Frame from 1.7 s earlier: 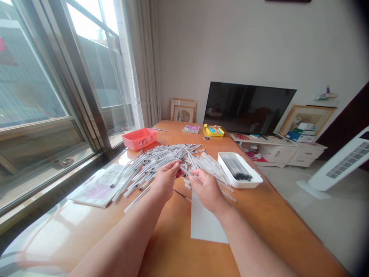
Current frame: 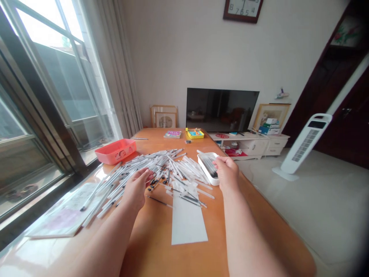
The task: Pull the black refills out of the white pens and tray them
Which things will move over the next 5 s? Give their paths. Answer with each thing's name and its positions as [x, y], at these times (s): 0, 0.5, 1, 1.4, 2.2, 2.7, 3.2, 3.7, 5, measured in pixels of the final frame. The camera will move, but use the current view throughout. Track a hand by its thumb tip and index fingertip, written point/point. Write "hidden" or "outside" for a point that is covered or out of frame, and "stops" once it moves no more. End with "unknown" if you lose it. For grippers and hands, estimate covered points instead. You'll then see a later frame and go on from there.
black pen refill: hidden hidden hidden hidden hidden hidden hidden [188, 195] [179, 184]
left hand: [152, 169]/[149, 169] [152, 169]/[149, 170] [149, 169]/[146, 169] [157, 176]/[156, 175] [160, 182]/[161, 183] [161, 181]/[161, 185] [160, 174]/[159, 175] [153, 171]/[152, 175] [149, 175]/[150, 175]
right hand: [217, 160]/[216, 159] [214, 168]/[212, 166] [214, 165]/[212, 164] [195, 170]/[194, 171] [192, 182]/[193, 183] [192, 181]/[193, 183] [181, 184]/[181, 185] [197, 199]/[198, 198] [189, 187]/[189, 188]

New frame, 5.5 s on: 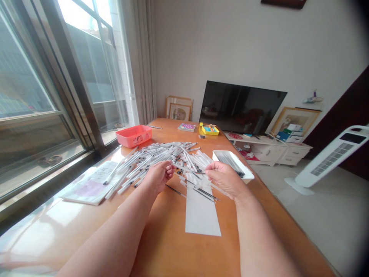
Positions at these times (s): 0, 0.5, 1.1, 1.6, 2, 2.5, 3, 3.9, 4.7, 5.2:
white pen: hidden [184, 171] [204, 182] [202, 169] [198, 168] [191, 160] [180, 157] [178, 155] [198, 162] [197, 162]
left hand: [173, 163]/[172, 164] [185, 169]/[185, 167] [198, 187]/[199, 185] [194, 177]/[194, 178] [193, 176]/[192, 179] [187, 170]/[187, 172] [181, 164]/[181, 166] [181, 164]/[178, 168] [188, 173]/[188, 174] [160, 177]/[164, 175]
right hand: [209, 174]/[208, 173] [213, 159]/[213, 163] [214, 155]/[208, 163] [220, 153]/[209, 159] [209, 159]/[205, 157] [207, 168]/[203, 166] [197, 181]/[195, 182] [198, 170]/[195, 168] [193, 167]/[194, 175] [196, 171]/[197, 178]

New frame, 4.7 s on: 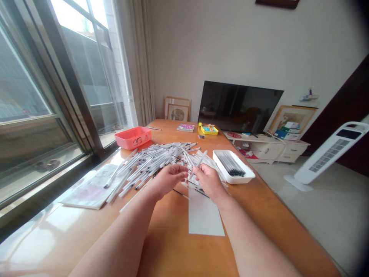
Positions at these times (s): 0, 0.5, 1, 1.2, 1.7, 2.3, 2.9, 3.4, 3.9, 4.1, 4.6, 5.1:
white pen: [199, 162] [198, 163] [193, 166] [187, 169] [180, 174] [181, 174] [182, 173] [190, 164] [190, 163] stops
left hand: [190, 174]/[190, 175] [161, 179]/[165, 177] [172, 174]/[171, 173] [176, 167]/[177, 163] [174, 162]/[174, 161] [177, 164]/[176, 162] [174, 161]/[173, 160] [176, 161]/[177, 162] [169, 161]/[168, 164] [158, 153]/[156, 152] [166, 163]/[166, 158] [166, 178]/[168, 175]
right hand: [194, 167]/[195, 175] [198, 172]/[199, 179] [194, 176]/[198, 182] [190, 179]/[192, 185] [185, 186]/[189, 192] [186, 185]/[189, 191] [189, 179]/[188, 178] [190, 177]/[191, 183] [192, 179]/[192, 184] stops

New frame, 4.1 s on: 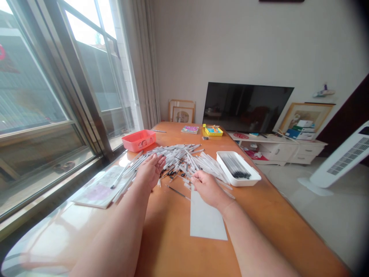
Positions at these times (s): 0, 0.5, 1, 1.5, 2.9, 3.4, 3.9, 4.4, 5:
white pen: [193, 163] [194, 164] [195, 163] [193, 165] [185, 175] [194, 165] [191, 175] [193, 170] [193, 164]
left hand: [160, 155]/[159, 154] [169, 164]/[168, 159] [169, 179]/[170, 176] [174, 166]/[173, 165] [176, 164]/[177, 163] [177, 165]/[178, 166] [174, 162]/[172, 165] [173, 164]/[172, 163] [173, 164]/[171, 167]
right hand: [194, 180]/[194, 184] [195, 180]/[195, 184] [195, 180]/[195, 184] [194, 180]/[193, 184] [193, 179]/[191, 181] [193, 178]/[194, 186] [198, 172]/[193, 175] [199, 172]/[198, 172] [201, 167]/[202, 171]

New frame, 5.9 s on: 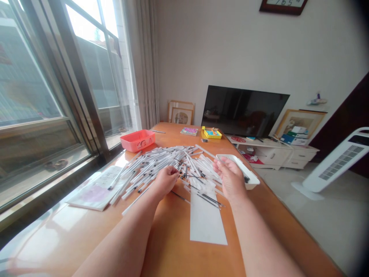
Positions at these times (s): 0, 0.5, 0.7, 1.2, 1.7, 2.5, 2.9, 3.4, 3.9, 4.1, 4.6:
white pen barrel: hidden hidden hidden hidden hidden hidden hidden [178, 173] [170, 169] [168, 168] [167, 167]
left hand: [180, 177]/[179, 176] [180, 174]/[177, 174] [179, 175]/[176, 173] [177, 177]/[177, 178] [177, 178]/[178, 180] [179, 180]/[180, 181] [179, 178]/[180, 180] [182, 165]/[182, 169] [174, 160]/[172, 165] [172, 160]/[170, 165] [169, 159]/[169, 164]
right hand: [220, 162]/[222, 160] [212, 169]/[211, 167] [206, 175]/[204, 173] [202, 176]/[199, 174] [197, 176]/[198, 179] [202, 176]/[204, 179] [206, 175]/[205, 178] [196, 177]/[194, 179] [214, 194]/[211, 194] [211, 200]/[209, 200] [191, 201]/[191, 204]

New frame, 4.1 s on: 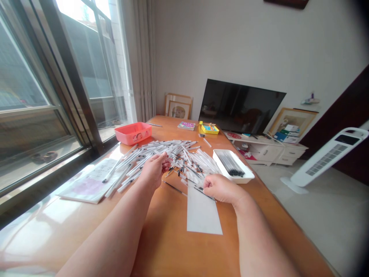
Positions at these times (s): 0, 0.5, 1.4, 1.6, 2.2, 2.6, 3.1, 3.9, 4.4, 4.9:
white pen barrel: [165, 162] [165, 161] [177, 175] [178, 173] [182, 164] [185, 166] [188, 170] [192, 169] [190, 167] [182, 160]
black pen refill: [176, 189] [174, 190] [186, 172] [189, 171] [208, 153] [211, 159] [209, 164] hidden hidden hidden
left hand: [169, 153]/[168, 158] [166, 152]/[166, 157] [183, 162]/[181, 164] [181, 161]/[181, 162] [189, 165]/[190, 164] [190, 169]/[186, 174] [191, 174]/[185, 179] [194, 176]/[195, 178] [194, 174]/[195, 175] [188, 166]/[189, 166]
right hand: [207, 193]/[206, 193] [188, 194]/[188, 197] [193, 178]/[193, 181] [189, 176]/[191, 181] [220, 155]/[220, 159] [221, 156]/[223, 159] [218, 156]/[220, 159] [201, 165]/[195, 163] [201, 173]/[192, 160] [207, 170]/[201, 168]

